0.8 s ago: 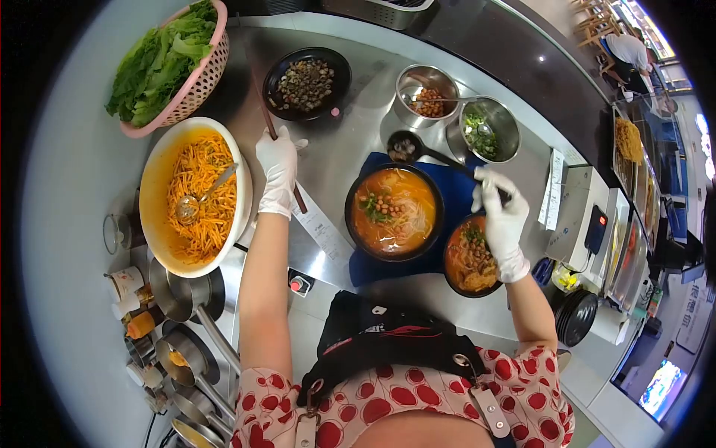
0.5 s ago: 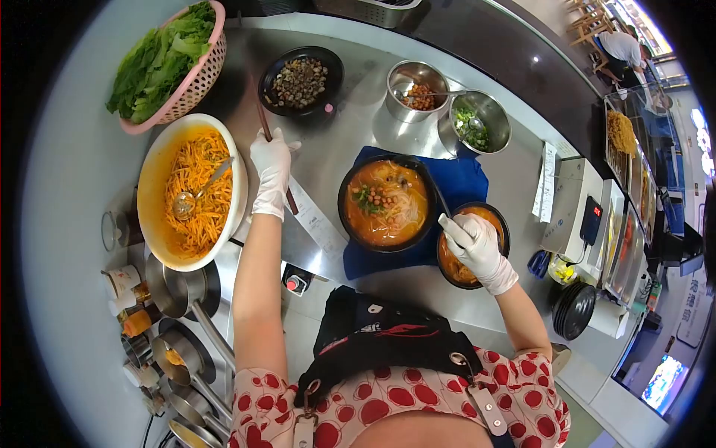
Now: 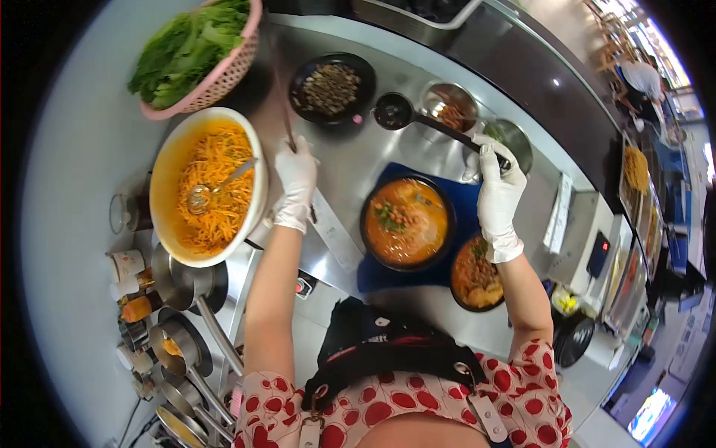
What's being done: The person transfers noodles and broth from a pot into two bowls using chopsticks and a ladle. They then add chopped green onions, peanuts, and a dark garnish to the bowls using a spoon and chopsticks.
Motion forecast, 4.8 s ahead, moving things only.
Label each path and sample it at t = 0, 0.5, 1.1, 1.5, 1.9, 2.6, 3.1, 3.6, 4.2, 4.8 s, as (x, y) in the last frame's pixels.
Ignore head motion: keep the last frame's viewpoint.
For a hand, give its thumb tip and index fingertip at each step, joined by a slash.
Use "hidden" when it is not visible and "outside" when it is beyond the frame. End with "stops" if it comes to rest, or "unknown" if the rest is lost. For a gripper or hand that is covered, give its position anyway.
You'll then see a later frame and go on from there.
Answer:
black garnish spoon: (434, 124) (346, 96) (349, 100) (355, 100) (404, 117) (525, 271) (405, 132) (360, 112) stops
long brown wooden chopsticks: (290, 137) (297, 118) (298, 108) (296, 111) (294, 132) (295, 174) (274, 194) (337, 246) (547, 369) (568, 336)
left hand: (300, 137)/(300, 138) (314, 117)/(313, 119) (320, 113)/(320, 115) (316, 116)/(317, 118) (308, 131)/(306, 146) (312, 175)/(314, 167) (293, 200)/(303, 195) (340, 221)/(387, 214) (433, 304)/(442, 309) (392, 309)/(404, 306)
right hand: (482, 149)/(476, 138) (351, 110)/(349, 103) (363, 95)/(362, 98) (376, 96)/(371, 98) (448, 124)/(439, 121) (510, 314)/(519, 304) (448, 158)/(443, 150) (395, 275)/(429, 231) (562, 397)/(558, 390) (584, 346)/(580, 341)

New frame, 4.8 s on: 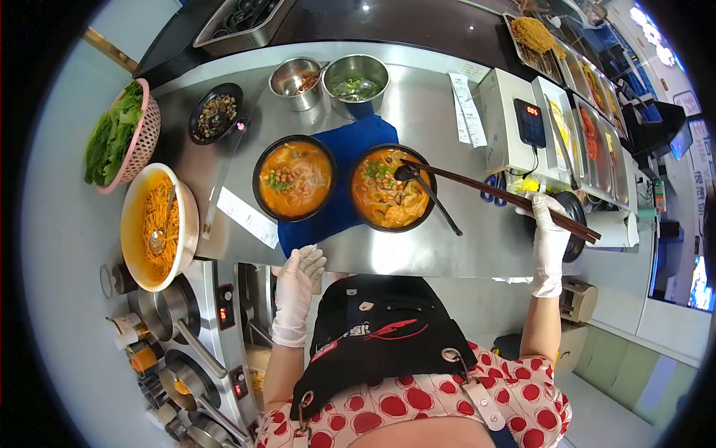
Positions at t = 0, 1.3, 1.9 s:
long brown wooden chopsticks: (506, 196) (503, 188) (381, 184)
left hand: (292, 251)/(311, 248) (288, 261)/(305, 257) (266, 270)/(281, 265)
right hand: (536, 196)/(529, 195) (540, 191)/(533, 191) (411, 194)/(408, 188)

